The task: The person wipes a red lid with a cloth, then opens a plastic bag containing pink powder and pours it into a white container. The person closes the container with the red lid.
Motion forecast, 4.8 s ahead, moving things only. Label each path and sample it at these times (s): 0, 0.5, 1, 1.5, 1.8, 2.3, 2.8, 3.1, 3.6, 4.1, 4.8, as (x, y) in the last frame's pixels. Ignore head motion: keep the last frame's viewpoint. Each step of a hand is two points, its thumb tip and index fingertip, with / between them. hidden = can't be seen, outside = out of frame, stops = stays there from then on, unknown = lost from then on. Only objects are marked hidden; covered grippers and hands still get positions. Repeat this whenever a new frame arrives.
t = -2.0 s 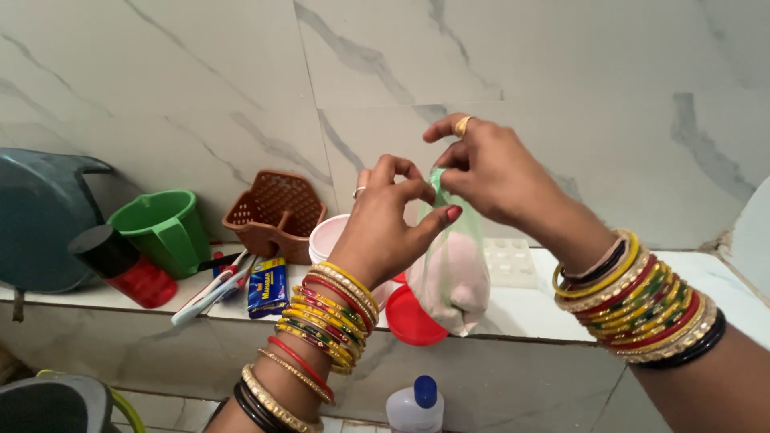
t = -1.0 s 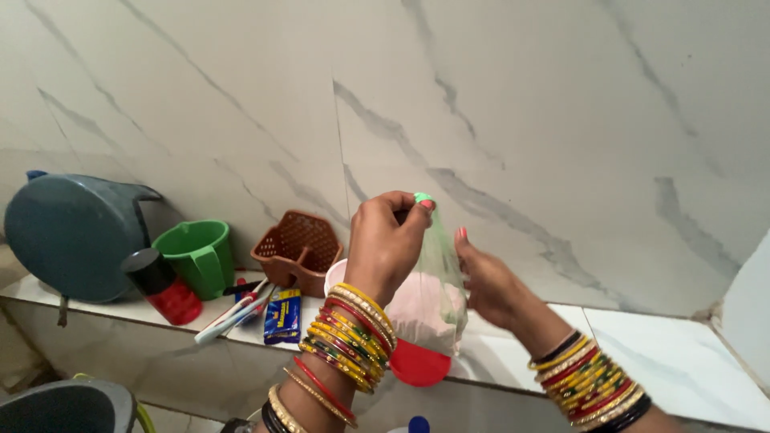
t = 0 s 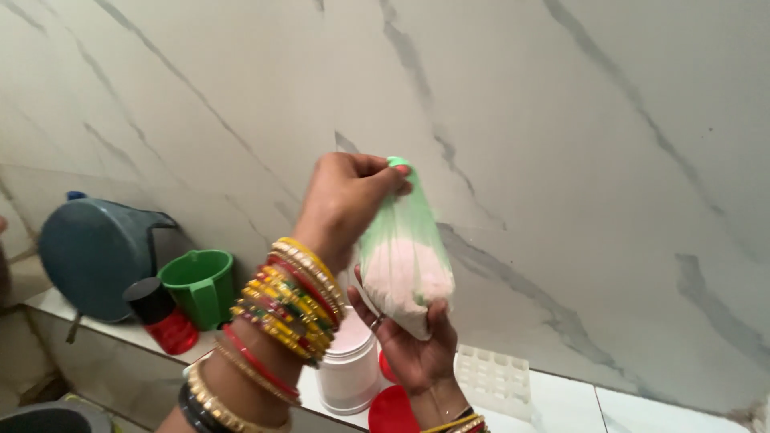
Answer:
green plastic bag of pink powder: (405, 255) (379, 254) (399, 278) (400, 282) (400, 282) (398, 278) (394, 273) (393, 273) stops
left hand: (399, 175)/(401, 184) (331, 201)/(337, 190) (338, 255)/(348, 256) (341, 259)/(351, 261) (340, 264)/(350, 263) (344, 264)/(349, 262) (336, 264)/(344, 262) stops
right hand: (448, 307)/(403, 253) (436, 270)/(398, 237) (443, 285)/(427, 265) (441, 277)/(430, 265) (437, 275)/(427, 263) (432, 263)/(425, 253) (429, 255)/(424, 243) (425, 253)/(422, 242) (421, 250)/(419, 239) (418, 248)/(416, 237) (417, 246)/(415, 236)

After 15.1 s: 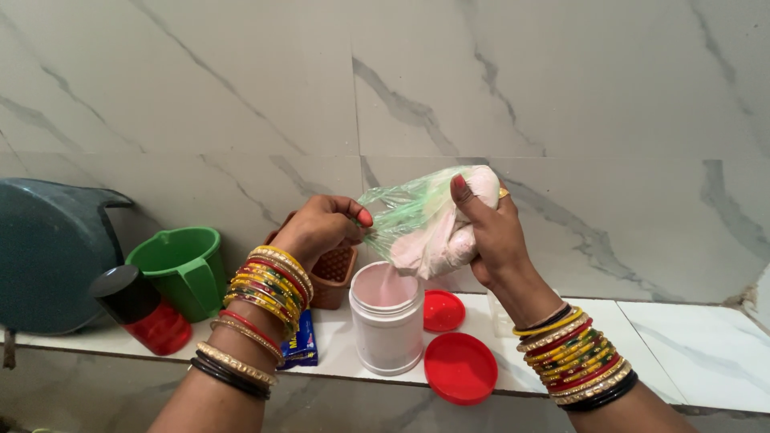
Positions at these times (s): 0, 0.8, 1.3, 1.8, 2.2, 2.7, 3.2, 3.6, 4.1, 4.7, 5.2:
left hand: (361, 236)/(365, 227) (356, 237)/(363, 229) (355, 238)/(361, 229) (353, 237)/(360, 231) (353, 238)/(359, 232) (356, 240)/(361, 232) (355, 243)/(361, 235) (356, 241)/(362, 233) (358, 240)/(363, 227) (359, 225)/(368, 224) (369, 213)/(371, 203)
right hand: (460, 178)/(452, 179) (452, 182)/(451, 178) (448, 184)/(450, 180) (442, 185)/(445, 179) (441, 184)/(442, 179) (442, 182)/(444, 178) (441, 179)/(445, 178) (444, 179)/(441, 180) (441, 178)/(445, 176) (443, 177)/(446, 177) (457, 178)/(448, 186)

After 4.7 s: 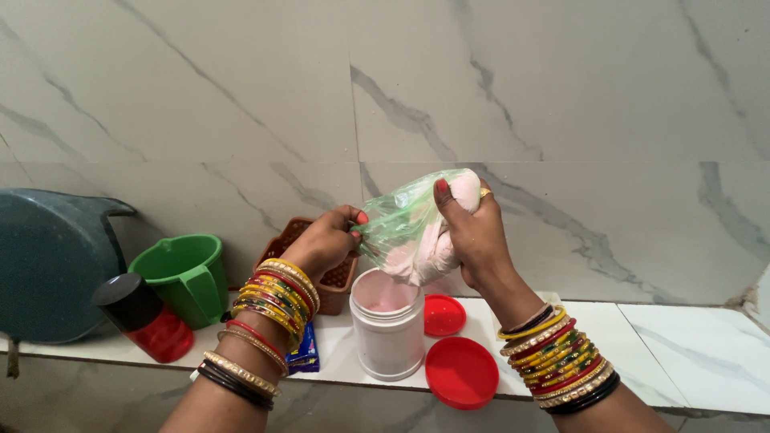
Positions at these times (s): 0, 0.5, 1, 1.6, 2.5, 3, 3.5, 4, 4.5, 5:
left hand: (357, 231)/(367, 230) (367, 219)/(369, 209) (396, 283)/(387, 216) (396, 275)/(388, 231) (394, 270)/(387, 240) stops
right hand: (439, 183)/(442, 183) (452, 184)/(444, 192) (454, 184)/(446, 193) (451, 176)/(448, 187) (449, 171)/(446, 181) (438, 167)/(436, 179) (445, 173)/(439, 188) (444, 172)/(439, 185) stops

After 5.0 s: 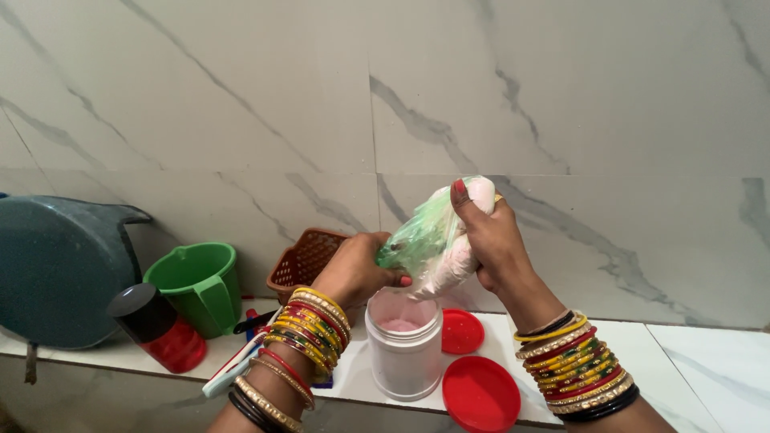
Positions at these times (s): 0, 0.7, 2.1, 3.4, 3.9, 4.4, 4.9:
left hand: (405, 285)/(399, 258) (407, 284)/(395, 253) (402, 286)/(394, 255) (403, 283)/(394, 257) (403, 283)/(391, 235) (402, 282)/(386, 224) (404, 279)/(391, 227)

